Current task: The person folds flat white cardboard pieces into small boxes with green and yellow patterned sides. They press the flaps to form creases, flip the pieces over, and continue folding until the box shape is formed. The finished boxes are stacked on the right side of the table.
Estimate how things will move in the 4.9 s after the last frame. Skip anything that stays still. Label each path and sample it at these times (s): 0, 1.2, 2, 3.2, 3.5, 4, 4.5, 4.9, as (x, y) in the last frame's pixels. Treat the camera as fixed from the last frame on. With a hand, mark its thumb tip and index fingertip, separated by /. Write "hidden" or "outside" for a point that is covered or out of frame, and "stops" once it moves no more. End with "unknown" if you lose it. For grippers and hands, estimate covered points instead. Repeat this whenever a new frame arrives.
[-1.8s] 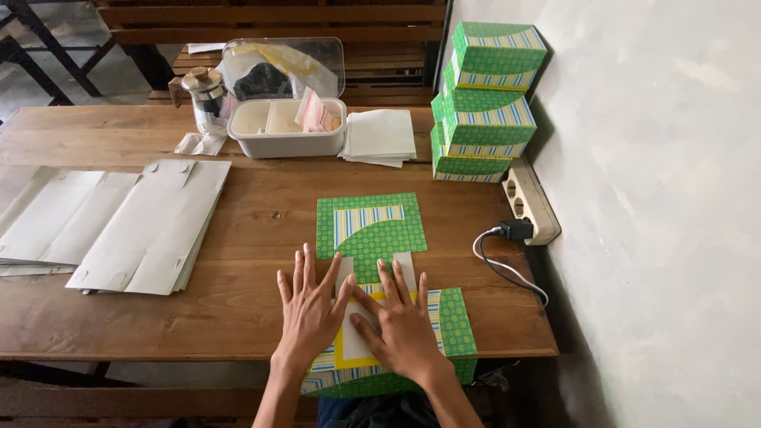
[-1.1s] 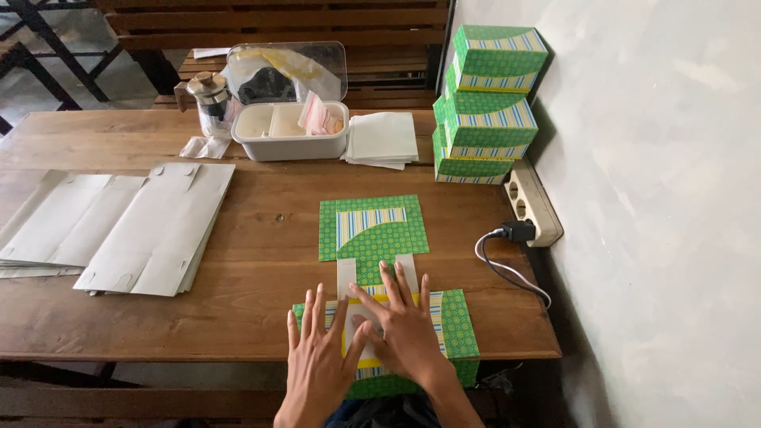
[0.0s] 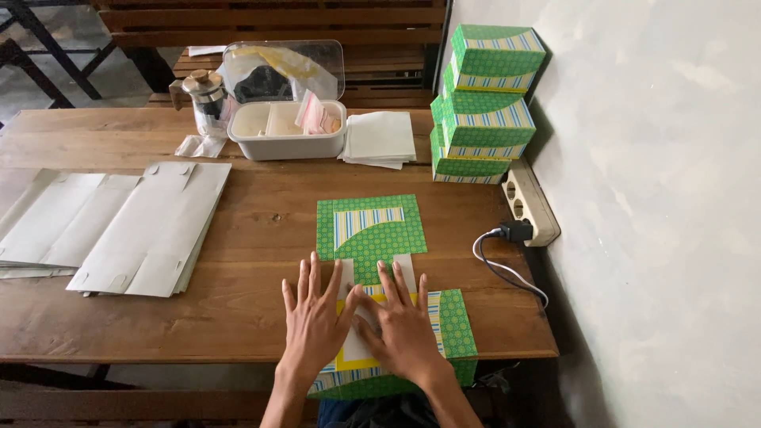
left hand: (358, 293)/(340, 260) (359, 289)/(341, 257) (360, 327)/(341, 287) (342, 286)/(332, 265) (333, 287)/(329, 270) (269, 400)/(265, 409) (269, 382)/(263, 378) (337, 294)/(321, 291)
right hand: (351, 318)/(349, 290) (353, 320)/(350, 287) (354, 319)/(348, 283) (395, 288)/(399, 266) (425, 283)/(425, 252) (429, 279)/(430, 252) (429, 279)/(430, 254) (427, 279)/(426, 257)

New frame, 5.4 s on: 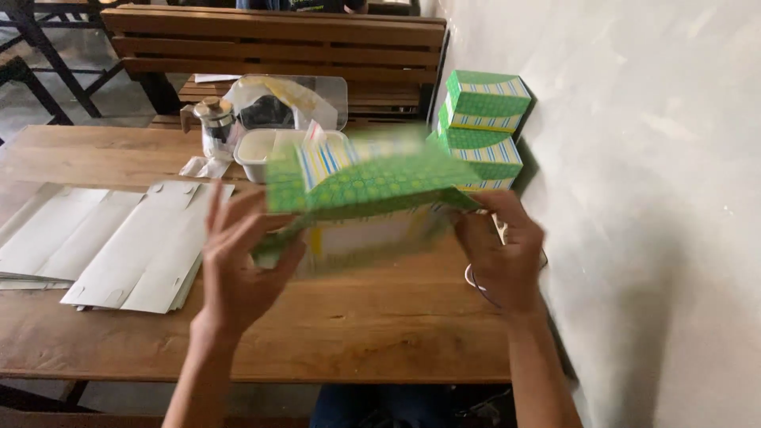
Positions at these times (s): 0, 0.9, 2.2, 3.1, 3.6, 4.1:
green patterned cardboard box blank: (366, 204) (362, 331) stops
left hand: (306, 234)/(294, 233) (307, 335)/(330, 302) (325, 329)/(330, 307) (407, 383)/(399, 338) (405, 382)/(398, 337) (404, 380)/(391, 332)
right hand: (464, 219)/(463, 209) (425, 346)/(392, 322) (397, 316)/(392, 302) (396, 316)/(391, 302) (398, 335)/(390, 301) (392, 357)/(387, 303)

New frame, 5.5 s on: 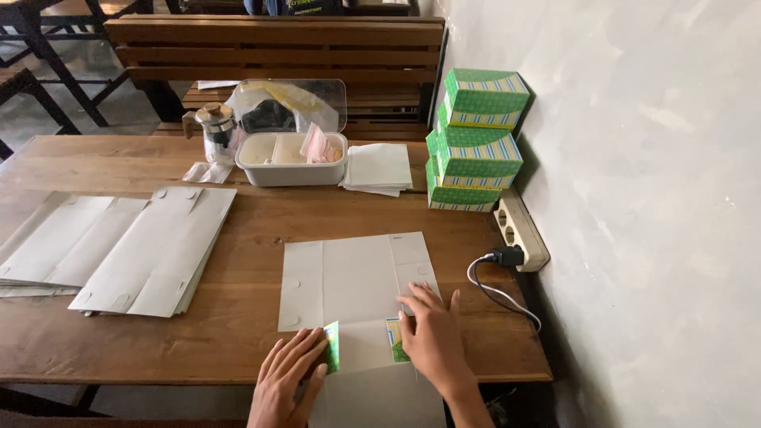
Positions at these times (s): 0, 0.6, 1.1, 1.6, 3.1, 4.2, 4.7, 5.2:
left hand: (323, 367)/(326, 337) (328, 363)/(327, 342) (324, 355)/(328, 345) (327, 334)/(318, 314) (333, 364)/(316, 316) (378, 318)/(380, 288) (347, 332)/(353, 297) (341, 324)/(338, 297)
right hand: (404, 315)/(397, 303) (354, 339)/(351, 302) (344, 352)/(335, 324) (344, 353)/(335, 324) (346, 353)/(338, 325) (380, 332)/(380, 299) (434, 322)/(416, 293) (440, 314)/(434, 291)

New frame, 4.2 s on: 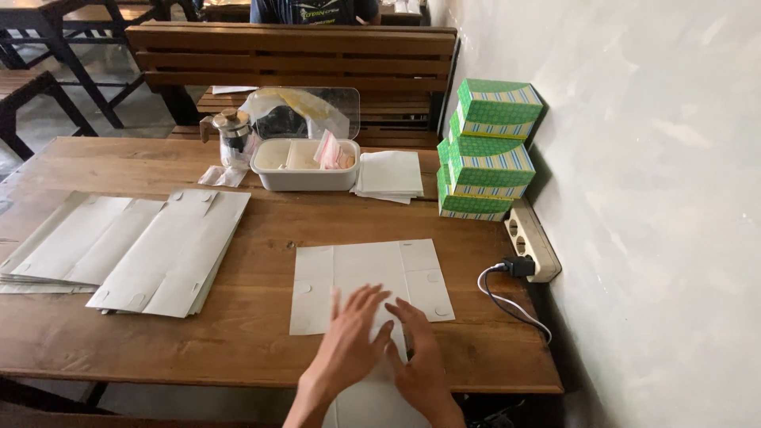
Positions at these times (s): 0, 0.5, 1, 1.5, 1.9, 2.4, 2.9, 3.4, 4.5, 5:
left hand: (386, 323)/(388, 293) (355, 336)/(362, 302) (349, 328)/(346, 302) (408, 342)/(397, 299) (410, 348)/(399, 299) (411, 348)/(404, 298) (412, 348)/(399, 303) stops
right hand: (388, 338)/(388, 304) (442, 328)/(424, 300) (447, 320)/(442, 298) (447, 319)/(440, 298) (439, 328)/(442, 284) (415, 347)/(414, 301) (422, 336)/(409, 311) (410, 329)/(407, 300) (408, 322)/(406, 294) (415, 338)/(409, 311)

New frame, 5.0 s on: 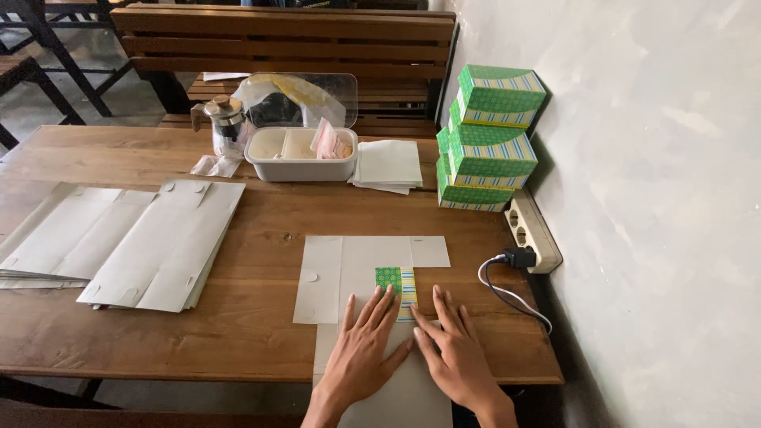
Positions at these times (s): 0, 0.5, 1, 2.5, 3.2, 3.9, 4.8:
left hand: (412, 342)/(400, 295) (412, 342)/(401, 297) (412, 343)/(401, 297) (413, 343)/(402, 297) (414, 342)/(402, 298) (412, 343)/(401, 297) (337, 317)/(306, 283)
right hand: (417, 331)/(410, 304) (412, 296)/(406, 273) (414, 308)/(408, 281) (411, 293)/(407, 268) (421, 341)/(412, 314) (410, 294)/(406, 270) (412, 333)/(412, 304)

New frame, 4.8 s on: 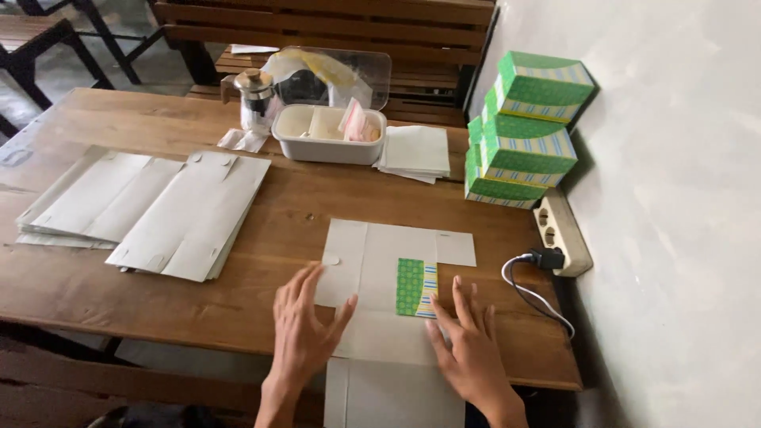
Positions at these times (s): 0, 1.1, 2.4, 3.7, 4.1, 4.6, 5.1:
green patterned cardboard box blank: (395, 326) (393, 322) (417, 327) stops
left hand: (356, 302)/(326, 266) (381, 341)/(364, 278) (399, 295)/(391, 257) (396, 311)/(393, 268) (403, 291)/(397, 261) (404, 333)/(383, 309) (401, 352)/(383, 304)
right hand: (429, 325)/(430, 296) (385, 311)/(412, 269) (402, 317)/(406, 281) stops

